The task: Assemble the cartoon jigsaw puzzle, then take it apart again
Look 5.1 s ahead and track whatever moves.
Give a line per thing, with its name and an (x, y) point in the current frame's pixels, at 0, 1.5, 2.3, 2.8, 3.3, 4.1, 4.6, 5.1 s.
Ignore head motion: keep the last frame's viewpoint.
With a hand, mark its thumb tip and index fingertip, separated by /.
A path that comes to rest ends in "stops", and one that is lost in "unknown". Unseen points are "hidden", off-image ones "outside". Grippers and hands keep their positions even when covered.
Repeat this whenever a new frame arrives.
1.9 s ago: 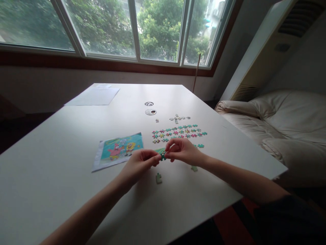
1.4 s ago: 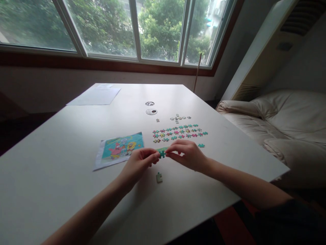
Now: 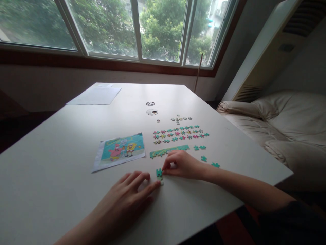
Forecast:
pale green corner puzzle piece: (160, 182) (158, 182) (156, 184) (157, 186) (157, 188) (156, 191) stops
teal edge puzzle piece: (159, 173) (157, 174) (154, 177) (156, 180) stops
teal edge puzzle piece: (215, 165) (215, 165) (213, 168) (162, 168) (155, 172) stops
left hand: (147, 193)/(161, 184) (152, 199)/(161, 185) (153, 201)/(159, 189) (153, 203)/(163, 193) (153, 202)/(161, 194) (151, 204)/(159, 194) (148, 201)/(157, 190) (148, 200)/(158, 190)
right hand: (164, 174)/(165, 173) (209, 162)/(208, 161) (215, 173)/(209, 170) (162, 171)/(160, 169) (155, 172)/(151, 169) (186, 151)/(184, 152) (212, 152)/(209, 151) (209, 157)/(208, 154)

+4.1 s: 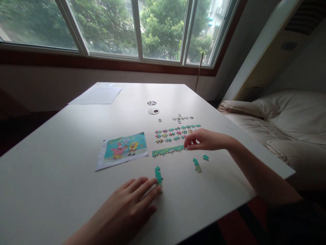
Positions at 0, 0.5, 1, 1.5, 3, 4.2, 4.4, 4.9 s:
teal edge puzzle piece: (159, 179) (160, 180) (160, 180) (160, 180) (160, 180) (157, 180) (156, 176) (157, 173)
teal edge puzzle piece: (206, 158) (206, 158) (206, 158) (205, 157) (157, 165) (156, 165) (155, 162) (155, 160)
left hand: (155, 201)/(163, 191) (152, 198)/(161, 188) (152, 197)/(161, 188) (152, 198)/(160, 189) (151, 199)/(162, 189) (143, 180)/(151, 172) (144, 176)/(151, 167) (145, 175)/(154, 165)
right hand: (189, 149)/(187, 150) (214, 151)/(211, 149) (212, 155)/(210, 153) (206, 160)/(209, 157) (159, 164)/(157, 163) (159, 162)/(159, 161) (158, 160)/(159, 159) (159, 156)/(159, 156)

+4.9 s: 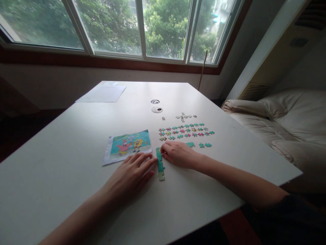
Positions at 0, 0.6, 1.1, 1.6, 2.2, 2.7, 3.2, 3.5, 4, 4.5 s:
left hand: (150, 171)/(158, 161) (152, 169)/(158, 157) (152, 170)/(157, 156) (152, 169)/(157, 156) (150, 174)/(156, 160) (150, 174)/(156, 159) (150, 175)/(157, 159) (152, 181)/(162, 167) (154, 181)/(161, 164) (201, 198)/(200, 179)
right hand: (163, 153)/(163, 153) (163, 154)/(161, 153) (164, 151)/(160, 150) (164, 150)/(160, 151) (186, 141)/(183, 144) (212, 130)/(212, 132) (213, 147)/(211, 143) (211, 149)/(209, 145) (212, 149)/(211, 146) (203, 146)/(202, 143)

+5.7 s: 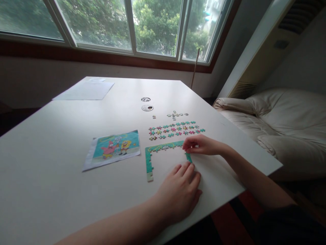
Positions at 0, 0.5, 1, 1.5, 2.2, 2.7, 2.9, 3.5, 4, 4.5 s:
teal edge puzzle piece: hidden hidden (199, 144) (199, 144) (196, 142) (188, 148) stops
right hand: (187, 153)/(184, 151) (187, 154)/(185, 153) (200, 141)/(200, 141) (201, 149)/(199, 144) (199, 144)/(198, 143) (189, 148)/(186, 147) (188, 147)/(184, 146) (186, 148)/(183, 148) (186, 147)/(185, 147) (189, 146)/(188, 147)

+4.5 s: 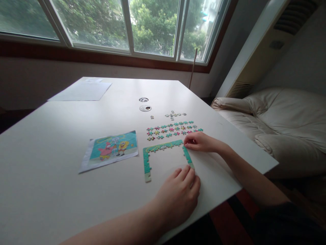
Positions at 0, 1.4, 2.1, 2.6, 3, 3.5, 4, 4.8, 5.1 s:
left hand: (196, 192)/(199, 181) (197, 193)/(198, 182) (173, 156)/(174, 146) (173, 156)/(175, 145) (173, 156)/(175, 145) (156, 153)/(157, 142) (148, 173)/(149, 150) (148, 174)/(145, 150) (104, 147)/(105, 136)
right hand: (187, 146)/(185, 147) (185, 151)/(186, 148) (184, 149)/(185, 145) (184, 149)/(184, 145) (185, 148)/(183, 146) (190, 155)/(182, 142) (192, 166)/(180, 144) stops

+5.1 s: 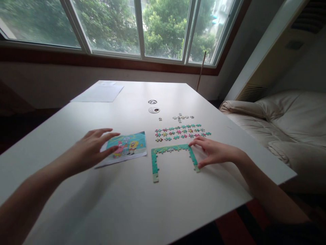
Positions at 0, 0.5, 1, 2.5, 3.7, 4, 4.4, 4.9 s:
pale green edge puzzle piece: (180, 114) (180, 114) (180, 114) (180, 114) (179, 113) (180, 111) (183, 128) (192, 166)
left hand: (119, 145)/(119, 135) (102, 148)/(107, 139) (104, 153)/(106, 139) (129, 139)/(132, 134) (161, 119)/(160, 115) unknown
right hand: (200, 170)/(189, 147) (200, 170)/(189, 148) (200, 169)/(189, 148) (194, 129)/(191, 128) (178, 115)/(180, 113) (179, 113)/(179, 111) (184, 129)/(183, 129) (192, 166)/(190, 166)

